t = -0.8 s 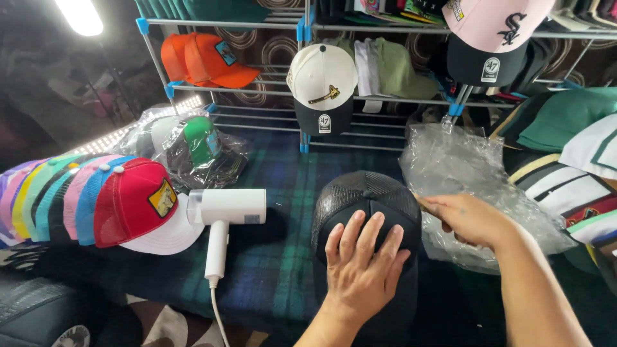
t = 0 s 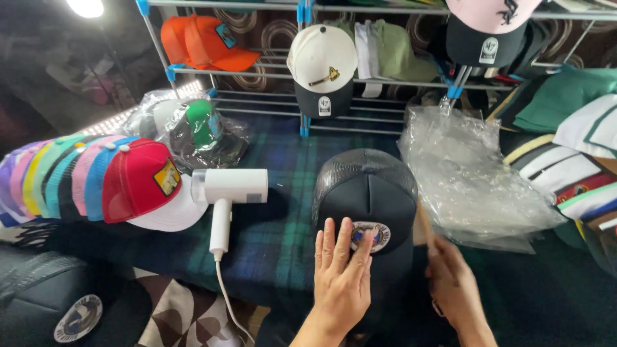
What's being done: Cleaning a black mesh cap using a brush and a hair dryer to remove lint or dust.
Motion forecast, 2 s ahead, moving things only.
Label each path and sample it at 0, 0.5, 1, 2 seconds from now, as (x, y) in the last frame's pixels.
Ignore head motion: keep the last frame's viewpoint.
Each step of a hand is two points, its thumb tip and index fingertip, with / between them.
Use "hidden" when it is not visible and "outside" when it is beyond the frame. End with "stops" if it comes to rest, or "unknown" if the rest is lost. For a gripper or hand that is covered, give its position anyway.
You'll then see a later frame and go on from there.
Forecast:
wooden-handled brush: (423, 229) (330, 261) (469, 265) (459, 261)
left hand: (368, 259)/(370, 234) (292, 278)/(321, 268) (321, 270)/(327, 263) (244, 216)/(231, 204)
right hand: (433, 250)/(429, 239) (354, 295)/(353, 268) (486, 300)/(493, 290) (492, 294)/(478, 274)

